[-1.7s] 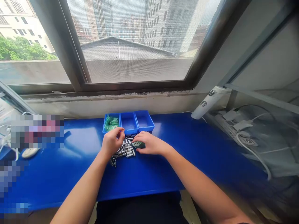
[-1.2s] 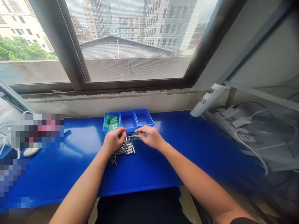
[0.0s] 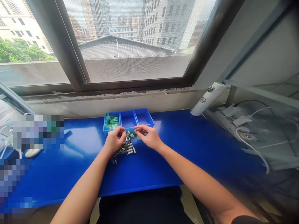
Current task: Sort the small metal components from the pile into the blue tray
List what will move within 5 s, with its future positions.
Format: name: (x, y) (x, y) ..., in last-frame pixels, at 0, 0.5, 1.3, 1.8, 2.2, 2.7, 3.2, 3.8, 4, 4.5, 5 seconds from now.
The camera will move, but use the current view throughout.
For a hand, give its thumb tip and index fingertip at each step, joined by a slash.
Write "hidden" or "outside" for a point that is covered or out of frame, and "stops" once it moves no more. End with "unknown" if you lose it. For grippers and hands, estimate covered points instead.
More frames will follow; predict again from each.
left hand: (125, 133)/(126, 134) (126, 132)/(127, 131) (126, 133)/(127, 132) (126, 133)/(128, 125) (127, 133)/(127, 124) (128, 133)/(128, 129) (127, 133)/(127, 133) stops
right hand: (136, 133)/(134, 129) (135, 132)/(135, 131) (137, 130)/(138, 124) (137, 129)/(139, 125) (137, 130)/(138, 128) (137, 130)/(139, 126) (136, 132)/(137, 126) (137, 131)/(136, 129) stops

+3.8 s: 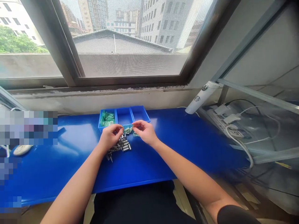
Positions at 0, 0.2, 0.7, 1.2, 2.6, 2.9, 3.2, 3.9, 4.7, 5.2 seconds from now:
small clear bag of green parts: (128, 130) (128, 129) (128, 127) (127, 127) (126, 122) (126, 124) (126, 126) stops

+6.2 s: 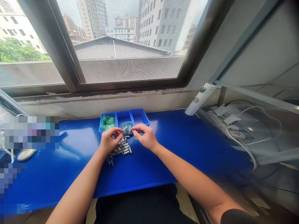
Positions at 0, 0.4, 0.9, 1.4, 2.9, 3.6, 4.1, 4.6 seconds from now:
small clear bag of green parts: (126, 128) (121, 124) (110, 123) (110, 123) hidden hidden hidden hidden
small clear bag of green parts: (135, 137) (135, 137) (135, 137) (135, 137) (137, 138) (137, 140) (132, 130) (129, 131)
left hand: (122, 133)/(123, 132) (115, 127)/(116, 125) (106, 127)/(109, 125) (111, 128)/(112, 128) (116, 129)/(118, 129) (113, 127)/(115, 127) (119, 132)/(123, 128) (123, 133)/(124, 131)
right hand: (134, 131)/(131, 130) (133, 131)/(130, 129) (134, 131)/(130, 131) (134, 131)/(130, 131) (138, 141)/(135, 138) (136, 144)/(134, 139) (136, 130)/(134, 131) (133, 130)/(132, 130)

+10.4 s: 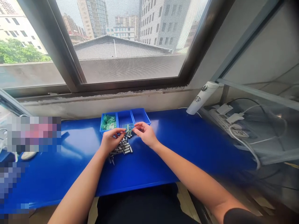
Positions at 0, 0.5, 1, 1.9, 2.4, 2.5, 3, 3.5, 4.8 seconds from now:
left hand: (125, 133)/(125, 131) (124, 133)/(123, 124) (125, 133)/(125, 131) (124, 133)/(125, 133) (121, 133)/(124, 131) (122, 133)/(124, 131) (123, 134)/(123, 134) (124, 132)/(123, 128) (124, 132)/(123, 129)

